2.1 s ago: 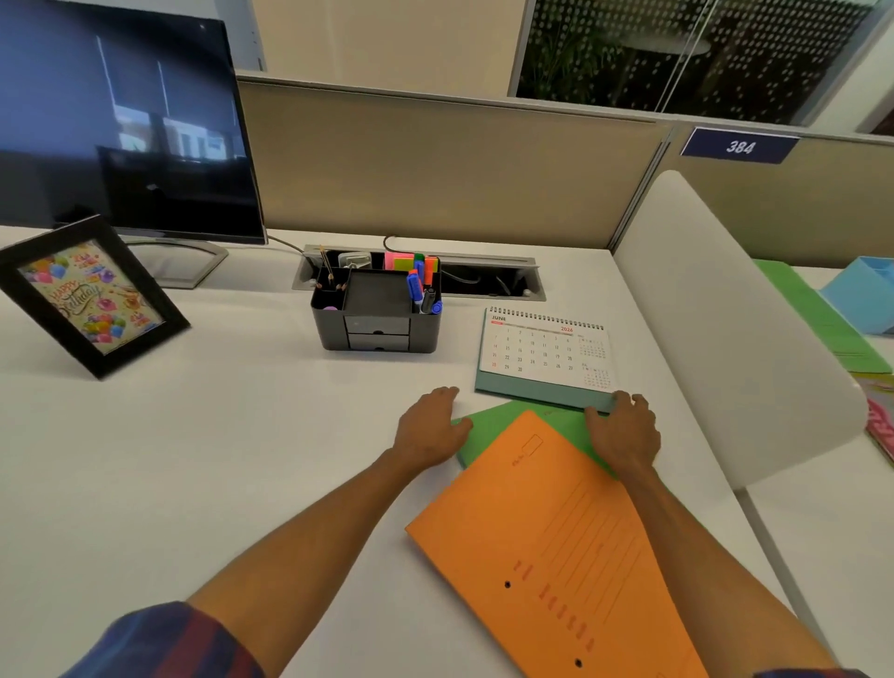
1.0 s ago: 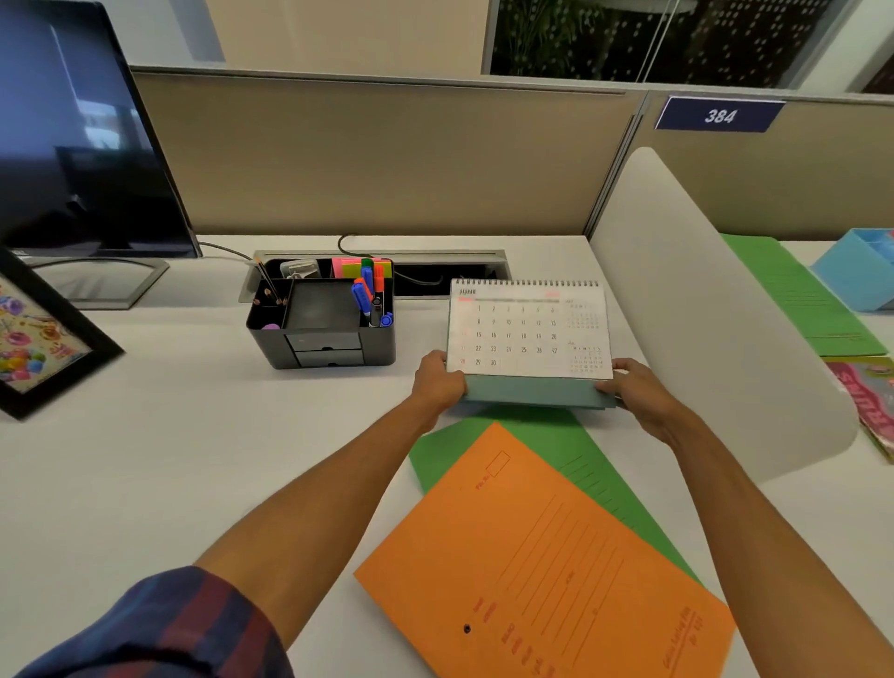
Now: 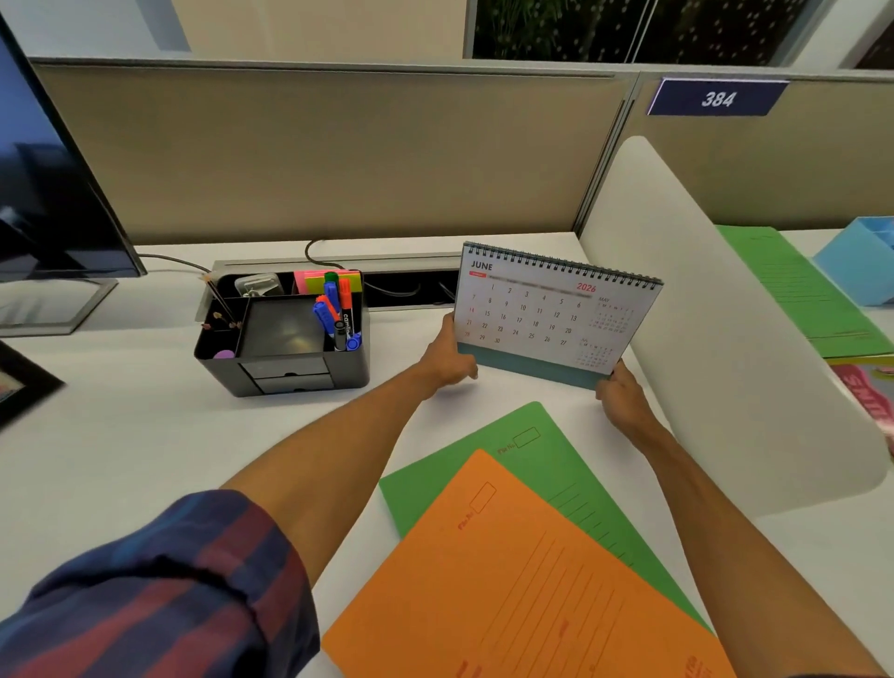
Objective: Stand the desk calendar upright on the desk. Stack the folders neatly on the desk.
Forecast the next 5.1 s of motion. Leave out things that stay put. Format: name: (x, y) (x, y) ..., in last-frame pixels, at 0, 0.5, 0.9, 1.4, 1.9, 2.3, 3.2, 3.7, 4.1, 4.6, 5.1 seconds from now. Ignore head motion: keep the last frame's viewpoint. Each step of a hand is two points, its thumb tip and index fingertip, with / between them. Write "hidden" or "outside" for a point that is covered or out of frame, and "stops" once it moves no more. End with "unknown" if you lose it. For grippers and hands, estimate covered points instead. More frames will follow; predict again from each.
spiral-bound desk calendar: (549, 315) (567, 302) (565, 303) (580, 340) stops
orange folder: (528, 601) (528, 601) (528, 601) (528, 601) (528, 601) (535, 608) (469, 560) (410, 499) (369, 489) (349, 515) (351, 523)
green folder: (538, 459) (538, 459) (538, 459) (538, 459) (538, 459) (538, 459) (538, 459) (538, 459) (577, 617) (564, 604) (564, 602)
left hand: (474, 378)/(464, 320) (492, 357)/(486, 307) (475, 361)/(452, 314) (431, 424)/(425, 387) (386, 476)/(378, 448) (392, 546)/(369, 554) (279, 549)/(295, 493) (248, 593)/(277, 549) (183, 582)/(221, 531) (160, 613)/(195, 559) (168, 617)/(198, 567)
right hand: (604, 391)/(596, 355) (608, 372)/(604, 347) (617, 382)/(625, 367) (602, 437)/(612, 408) (543, 550)/(569, 487) (519, 571)/(556, 508) (554, 495)/(552, 477) (592, 482)/(565, 473) (567, 592)/(640, 555) (562, 605)/(634, 568) (592, 584)/(594, 561)

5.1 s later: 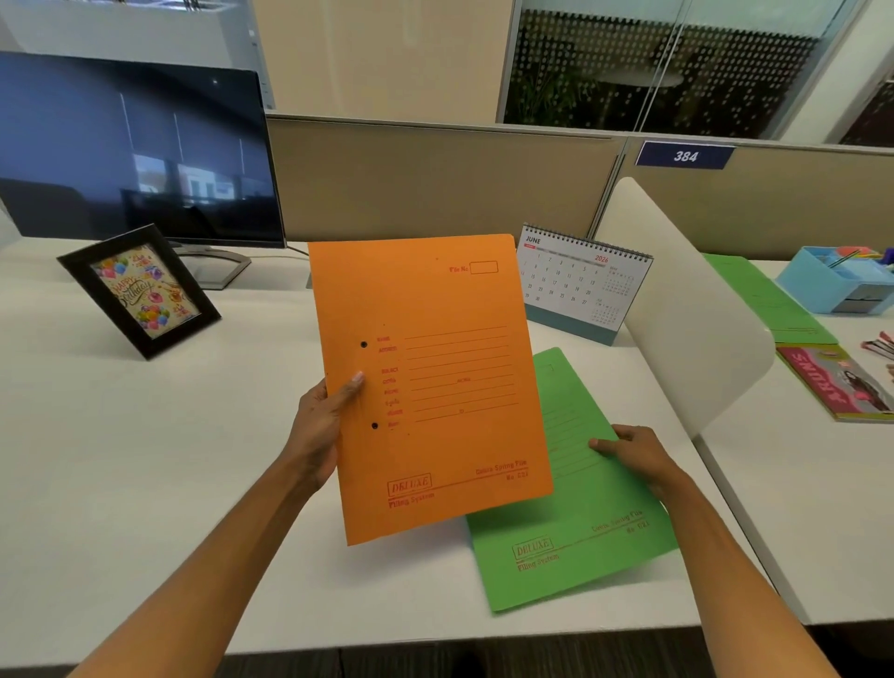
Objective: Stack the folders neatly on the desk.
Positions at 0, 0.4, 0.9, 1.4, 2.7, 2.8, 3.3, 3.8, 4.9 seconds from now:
orange folder: (433, 384) (441, 386) (452, 360) (433, 339) (494, 379) (507, 399) (546, 436) (578, 434) (615, 432)
green folder: (573, 482) (577, 410) (555, 292) (442, 225) hidden hidden hidden hidden hidden
left hand: (359, 370)/(367, 359) (363, 368)/(373, 360) (368, 341)/(355, 332) (354, 336)/(349, 314) (419, 392)/(414, 377) (434, 408)/(431, 395) (483, 444)/(478, 445) (519, 448)/(522, 448) (537, 443)/(519, 426)
right hand: (592, 448)/(594, 442) (591, 393)/(581, 384) (573, 335)/(538, 340) (508, 352)/(512, 322) (560, 382)/(571, 370) (570, 398)/(577, 387) (605, 434)/(609, 442) (638, 442)/(647, 440) (613, 422)/(636, 407)

